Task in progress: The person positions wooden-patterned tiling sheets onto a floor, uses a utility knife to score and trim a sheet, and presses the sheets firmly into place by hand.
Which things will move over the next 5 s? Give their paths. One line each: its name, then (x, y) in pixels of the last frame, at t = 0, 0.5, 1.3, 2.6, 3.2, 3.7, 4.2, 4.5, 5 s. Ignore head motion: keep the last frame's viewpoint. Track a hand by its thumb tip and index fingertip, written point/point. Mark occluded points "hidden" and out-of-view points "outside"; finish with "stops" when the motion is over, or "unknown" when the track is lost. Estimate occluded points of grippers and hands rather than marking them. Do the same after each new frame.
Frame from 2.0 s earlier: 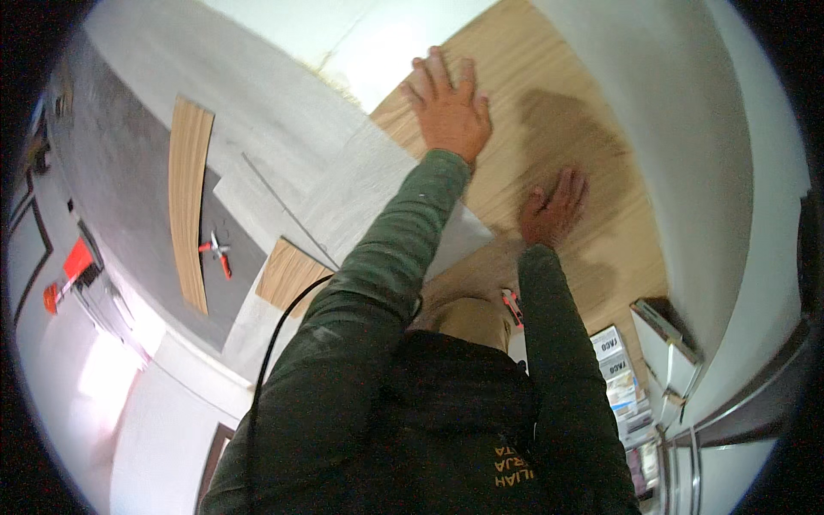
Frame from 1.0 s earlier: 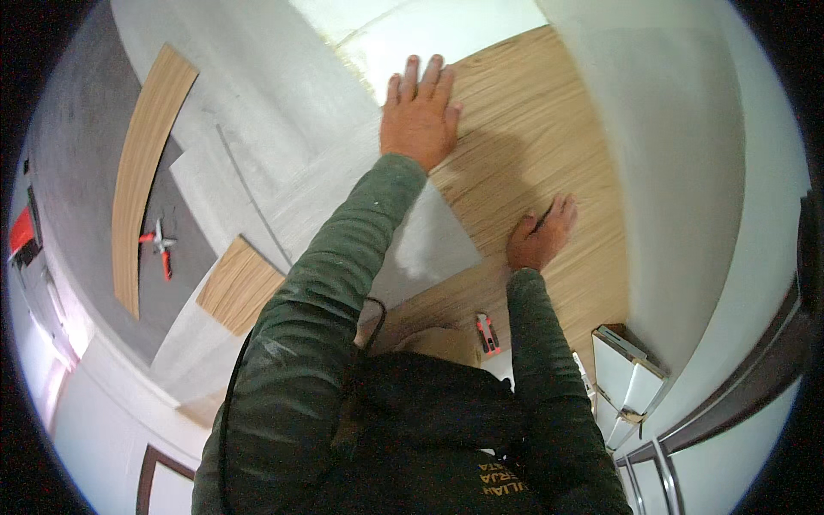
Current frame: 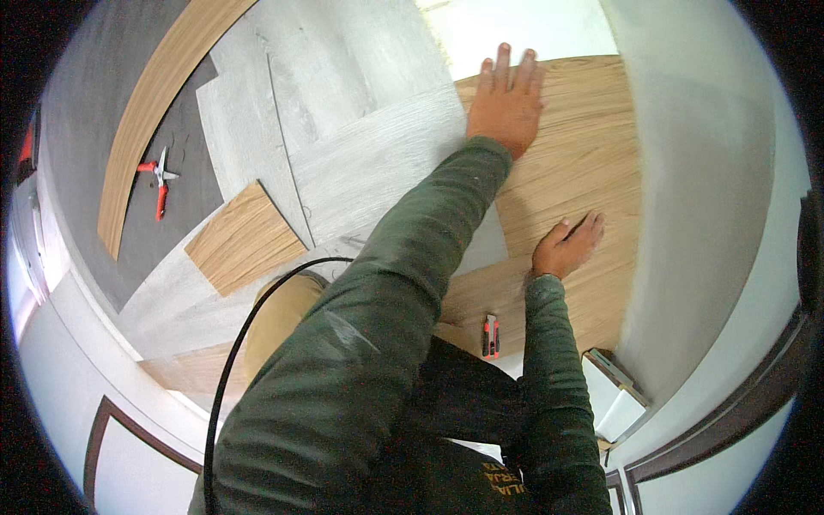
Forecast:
left hand: (545, 101)/(539, 63) (554, 103)/(548, 61) (531, 101)/(533, 62) (526, 103)/(535, 74) (533, 102)/(538, 74) (531, 102)/(539, 69) (527, 100)/(541, 68) stops
right hand: (567, 220)/(595, 211) (571, 218)/(597, 212) (562, 218)/(589, 212) (553, 210)/(584, 206) stops

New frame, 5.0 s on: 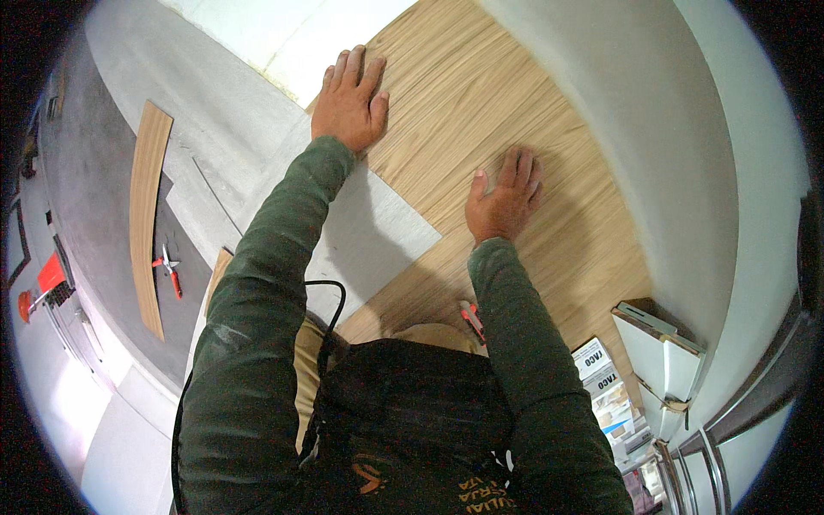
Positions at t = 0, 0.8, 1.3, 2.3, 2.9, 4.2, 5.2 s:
left hand: (382, 91)/(378, 60) (441, 31)/(390, 9) (462, 37)/(410, 13) (381, 66)/(369, 38) (387, 57)/(374, 36) (425, 106)/(409, 77) (420, 105)/(400, 76)

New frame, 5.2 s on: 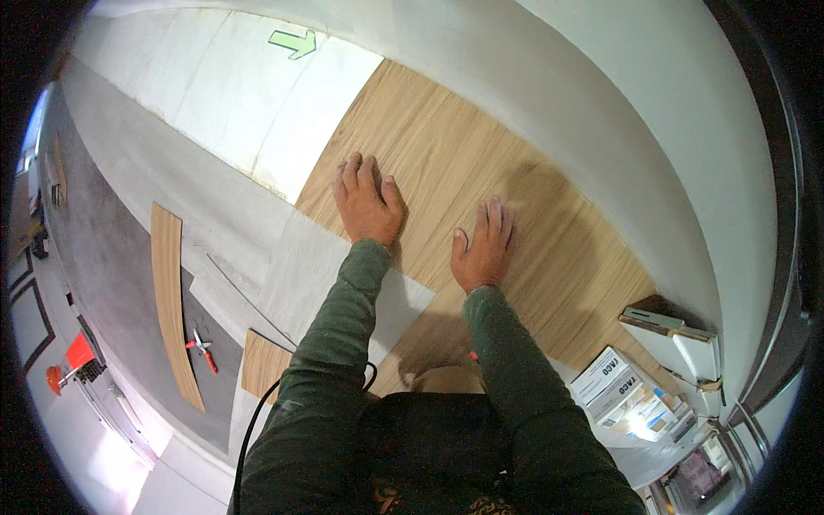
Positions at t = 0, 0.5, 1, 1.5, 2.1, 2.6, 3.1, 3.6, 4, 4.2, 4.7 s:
short wood-patterned tile piece: (373, 148) (373, 148) (375, 147) (373, 154) (265, 364) (296, 455) (317, 509) outside outside outside outside
red and black utility knife: (472, 355) (472, 355) (472, 355) (472, 355) (477, 360) outside outside stops
left hand: (390, 180)/(367, 157) (407, 130)/(347, 112) (397, 116)/(358, 109) (340, 105)/(327, 119) (191, 351)/(213, 349) (230, 450)/(248, 437) (261, 514)/(268, 493) outside outside outside outside
right hand: (460, 231)/(484, 203) (462, 241)/(487, 212) (462, 241)/(488, 211) (461, 234)/(485, 206) (477, 344)/(496, 323) (439, 482)/(427, 441) outside outside outside outside outside

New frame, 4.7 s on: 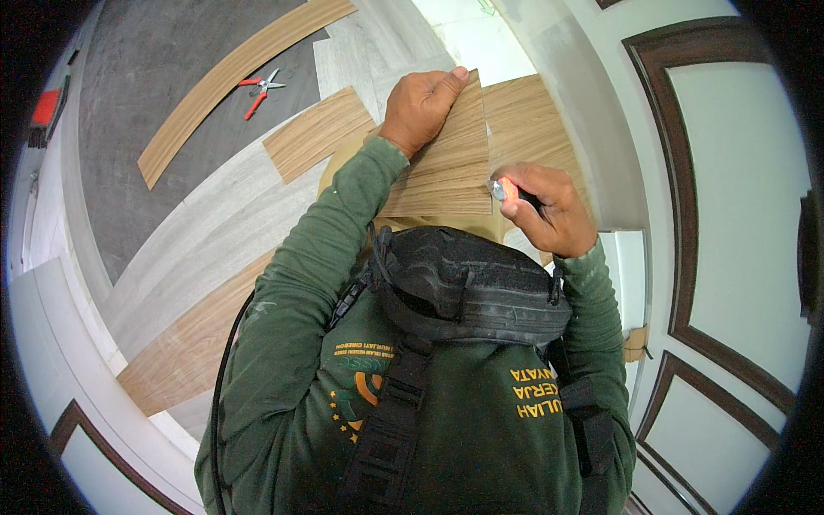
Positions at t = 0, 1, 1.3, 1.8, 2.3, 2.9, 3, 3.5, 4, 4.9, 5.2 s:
short wood-patterned tile piece: (443, 162) (442, 163) (440, 161) (455, 170) (456, 172) (454, 168) (454, 169) (453, 167) (451, 164) (458, 174) (463, 179)
red and black utility knife: (507, 192) (510, 169) (508, 162) (516, 173) (519, 171) (521, 157) (522, 155) (521, 147) (519, 136) (522, 149) (525, 132)
left hand: (464, 73)/(460, 99) (465, 75)/(459, 101) (465, 75)/(459, 98) (482, 86)/(469, 110) (485, 89)/(472, 114) (482, 87)/(468, 109) (482, 86)/(463, 110) (477, 85)/(461, 107) (483, 90)/(468, 109) (488, 92)/(475, 118) (494, 101)/(484, 115)
right hand: (501, 205)/(500, 183) (496, 188)/(495, 170) (495, 178)/(495, 163) (510, 200)/(504, 184) (509, 201)/(505, 182) (507, 190)/(505, 172) (507, 188)/(505, 171) (505, 180)/(504, 163) (507, 163)/(506, 152) (511, 189)/(510, 172) (516, 173)/(514, 161)

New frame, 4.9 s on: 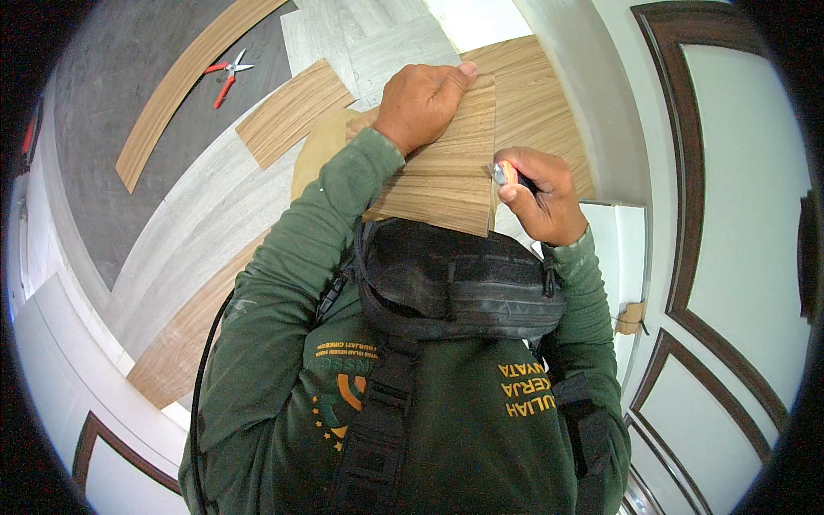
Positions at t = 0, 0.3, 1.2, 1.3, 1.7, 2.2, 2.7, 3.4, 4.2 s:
red and black utility knife: (506, 174) (512, 149) (509, 160) (508, 164) (505, 155) (500, 145) (496, 141) (530, 143) (513, 113)
left hand: (472, 70)/(458, 97) (480, 81)/(469, 93) (470, 65)/(462, 89) (469, 65)/(460, 86) (467, 63)/(456, 88) (464, 59)/(453, 82) (458, 56)/(450, 83) (473, 70)/(462, 88) (477, 71)/(466, 90)
right hand: (498, 189)/(497, 167) (504, 169)/(503, 152) (504, 166)/(500, 153) (502, 176)/(497, 163) (498, 169)/(496, 152) (493, 160)/(493, 142) (487, 155)/(488, 138) (522, 148)/(513, 140) (505, 127)/(503, 116)

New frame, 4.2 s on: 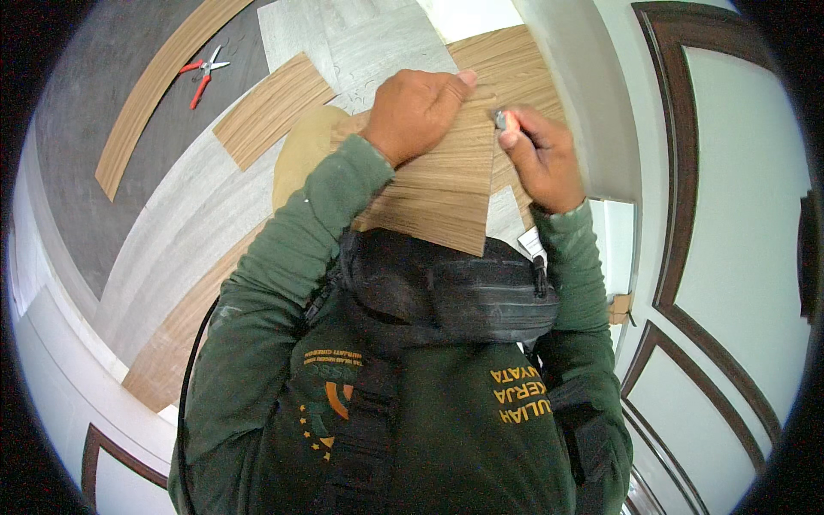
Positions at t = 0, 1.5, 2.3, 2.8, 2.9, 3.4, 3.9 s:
short wood-patterned tile piece: (431, 175) (417, 163) (428, 164) stops
red and black utility knife: (506, 122) (486, 145) (505, 139) (498, 130) (498, 126) (503, 138) (496, 129)
left hand: (469, 76)/(455, 93) (442, 56)/(429, 87) (451, 63)/(436, 89) (451, 65)/(439, 88) (455, 68)/(441, 90) (462, 69)/(442, 96) (458, 70)/(450, 91)
right hand: (497, 138)/(495, 125) (477, 161)/(478, 143) (500, 145)/(493, 137) (492, 137)/(490, 133) (493, 131)/(491, 128) (499, 147)/(495, 142) (490, 140)/(488, 130)

